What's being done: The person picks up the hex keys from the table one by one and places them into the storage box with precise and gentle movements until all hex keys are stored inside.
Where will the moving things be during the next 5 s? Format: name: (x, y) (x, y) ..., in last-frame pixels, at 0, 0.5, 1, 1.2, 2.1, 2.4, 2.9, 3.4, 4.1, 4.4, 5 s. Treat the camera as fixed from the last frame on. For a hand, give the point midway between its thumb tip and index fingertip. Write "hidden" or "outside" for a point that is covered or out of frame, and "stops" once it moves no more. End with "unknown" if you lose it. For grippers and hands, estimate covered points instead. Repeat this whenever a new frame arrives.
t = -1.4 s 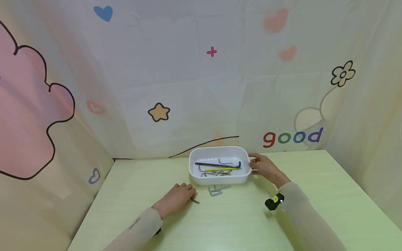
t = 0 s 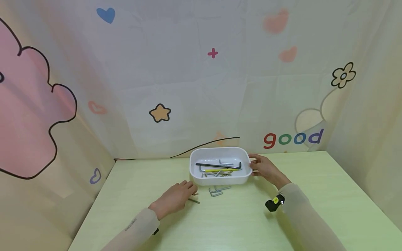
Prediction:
small silver hex key: (195, 194) (197, 191) (196, 183) (198, 181) (206, 175) (209, 171) (215, 166) (220, 161) (223, 162) (220, 163) (220, 163)
left hand: (192, 190) (193, 188) (192, 182) (195, 178) (205, 169) (208, 166) (214, 162) (220, 158) stops

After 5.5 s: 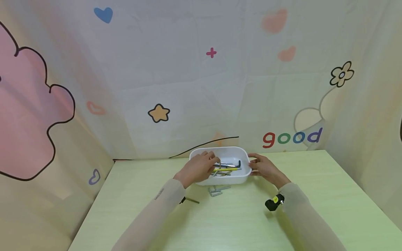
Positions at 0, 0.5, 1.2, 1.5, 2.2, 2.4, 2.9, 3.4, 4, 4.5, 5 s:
left hand: (218, 163) (215, 171) (209, 182) (203, 187) (198, 191) (198, 191) (197, 192) (194, 194) stops

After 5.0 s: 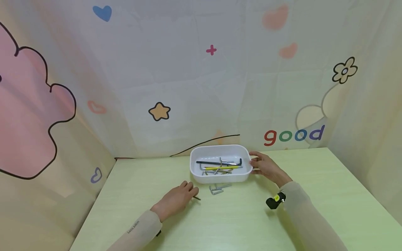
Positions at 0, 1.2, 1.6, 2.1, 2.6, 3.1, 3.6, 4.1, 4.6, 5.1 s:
bronze hex key: (196, 198) (195, 185) (198, 176) (200, 168) (206, 163) (211, 158) (216, 155) (215, 154) (216, 155) (215, 163)
left hand: (194, 191) (192, 179) (195, 172) (197, 164) (203, 160) (207, 156) (213, 154) stops

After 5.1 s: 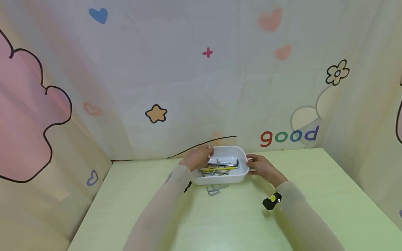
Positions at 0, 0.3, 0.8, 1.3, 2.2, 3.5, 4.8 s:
short silver hex key: (214, 194) (214, 194) (214, 194) (214, 194) (214, 194) (216, 199) (212, 204)
left hand: (212, 156) (212, 155) (210, 158) (213, 168) (215, 189) (215, 193) (213, 197)

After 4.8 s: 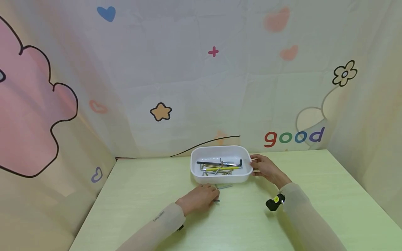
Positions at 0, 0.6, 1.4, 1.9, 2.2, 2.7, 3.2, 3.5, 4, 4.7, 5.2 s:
short silver hex key: hidden (216, 195) (216, 183) (216, 174) (217, 168) (217, 160) (215, 156) (215, 158) hidden hidden hidden
left hand: (215, 195) (217, 190) (214, 180) (219, 169) (219, 164) (217, 158) (215, 155) (215, 157) (216, 157) (216, 159) (217, 165)

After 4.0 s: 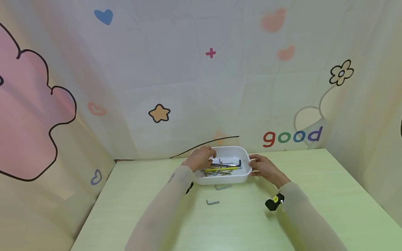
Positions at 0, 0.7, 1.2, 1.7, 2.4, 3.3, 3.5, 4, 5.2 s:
short silver hex key: (213, 203) (213, 203) (213, 203) (213, 203) (213, 203) (216, 202) (215, 204) (215, 207) (211, 195)
left hand: (215, 158) (215, 159) (216, 166) (218, 173) (219, 192) (216, 199) (215, 199) (216, 200) (210, 188)

